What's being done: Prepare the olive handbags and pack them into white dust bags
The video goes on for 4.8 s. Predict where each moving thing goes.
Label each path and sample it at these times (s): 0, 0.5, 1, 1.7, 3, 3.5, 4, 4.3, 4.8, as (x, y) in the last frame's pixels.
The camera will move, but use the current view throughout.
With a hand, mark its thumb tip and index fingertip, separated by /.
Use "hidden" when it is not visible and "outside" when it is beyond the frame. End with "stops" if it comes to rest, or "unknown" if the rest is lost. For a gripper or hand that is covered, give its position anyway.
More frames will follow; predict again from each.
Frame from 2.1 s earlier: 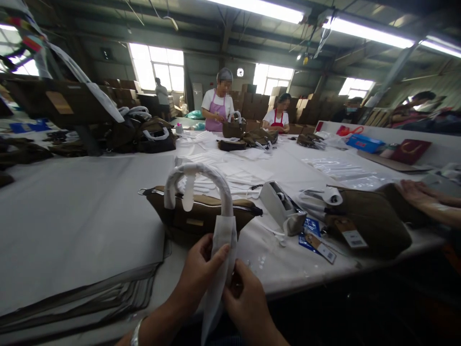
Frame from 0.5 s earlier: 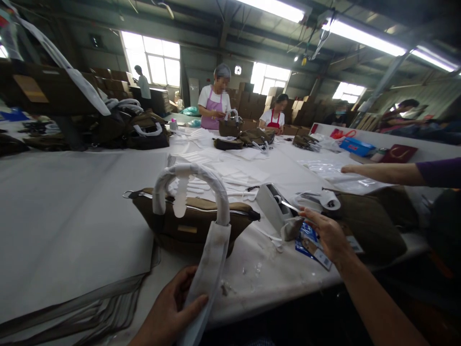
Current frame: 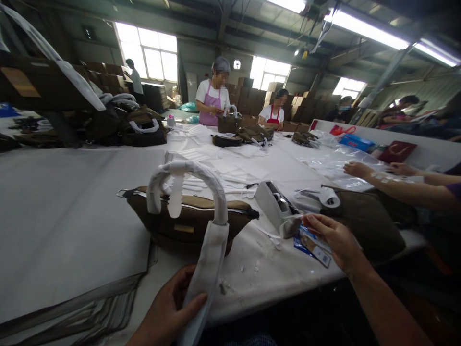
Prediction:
olive handbag with white-wrapped handles and strap: (187, 220) (189, 219) (186, 220) (187, 220) hidden hidden (202, 225) stops
brown hang tag with barcode: (317, 250) (317, 250) (317, 250) (317, 250) (317, 250) (312, 242) (351, 238) (327, 275) (234, 297)
left hand: (207, 292)/(207, 274) (206, 292)/(206, 275) (206, 306)/(207, 280) (208, 311)/(207, 277) unknown
right hand: (306, 217)/(305, 217) (296, 238)/(297, 237) (205, 295)/(206, 307) (236, 285)/(237, 282) (266, 226)/(261, 216) (312, 242)/(307, 239) (358, 239)/(353, 236) (345, 277)/(331, 266) (256, 283)/(251, 258)

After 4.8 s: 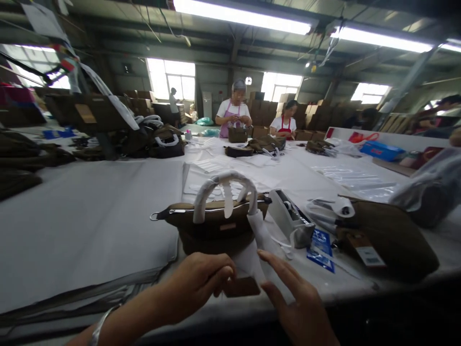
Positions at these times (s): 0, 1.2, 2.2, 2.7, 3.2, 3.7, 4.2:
olive handbag with white-wrapped handles and strap: (215, 226) (213, 220) (205, 224) (205, 216) stops
brown hang tag with barcode: (241, 286) (220, 224) (215, 248) (194, 254) (202, 245) (202, 247) (201, 251)
left hand: (233, 268)/(232, 285) (189, 214)/(203, 214) (193, 229)/(196, 228) (209, 232)/(211, 225) (208, 231)/(213, 228) (209, 233)/(213, 228) (210, 235)/(213, 224)
right hand: (262, 279)/(258, 257) (208, 220)/(199, 215) (226, 232)/(222, 229) (218, 228)/(220, 233) (219, 231)/(220, 226) (219, 235)/(220, 230) (217, 233)/(219, 232)

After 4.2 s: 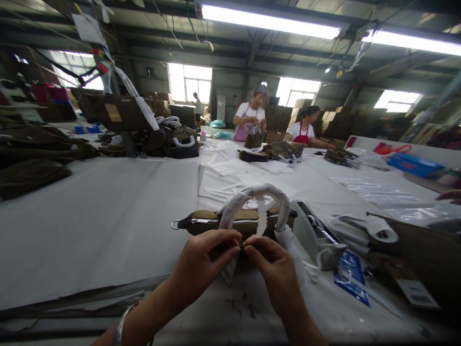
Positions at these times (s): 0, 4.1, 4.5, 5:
left hand: (237, 250)/(241, 238) (204, 227)/(208, 228) (201, 181)/(205, 184) (196, 182)/(200, 182)
right hand: (245, 249)/(246, 246) (304, 151)/(304, 152) (238, 176)/(234, 172) (183, 153)/(184, 146)

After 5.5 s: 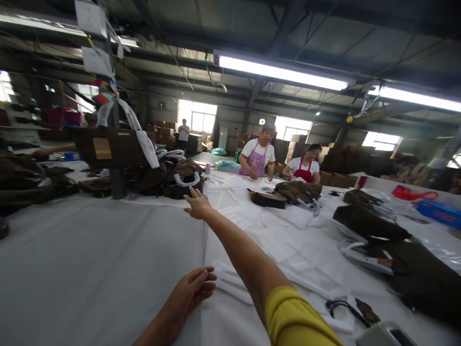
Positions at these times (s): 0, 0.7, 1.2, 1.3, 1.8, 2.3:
left hand: (210, 269)/(215, 270) (212, 273)/(216, 274) (218, 281)/(217, 290) stops
right hand: (182, 213)/(183, 203) (175, 229)/(175, 223) (173, 241)/(173, 233) stops

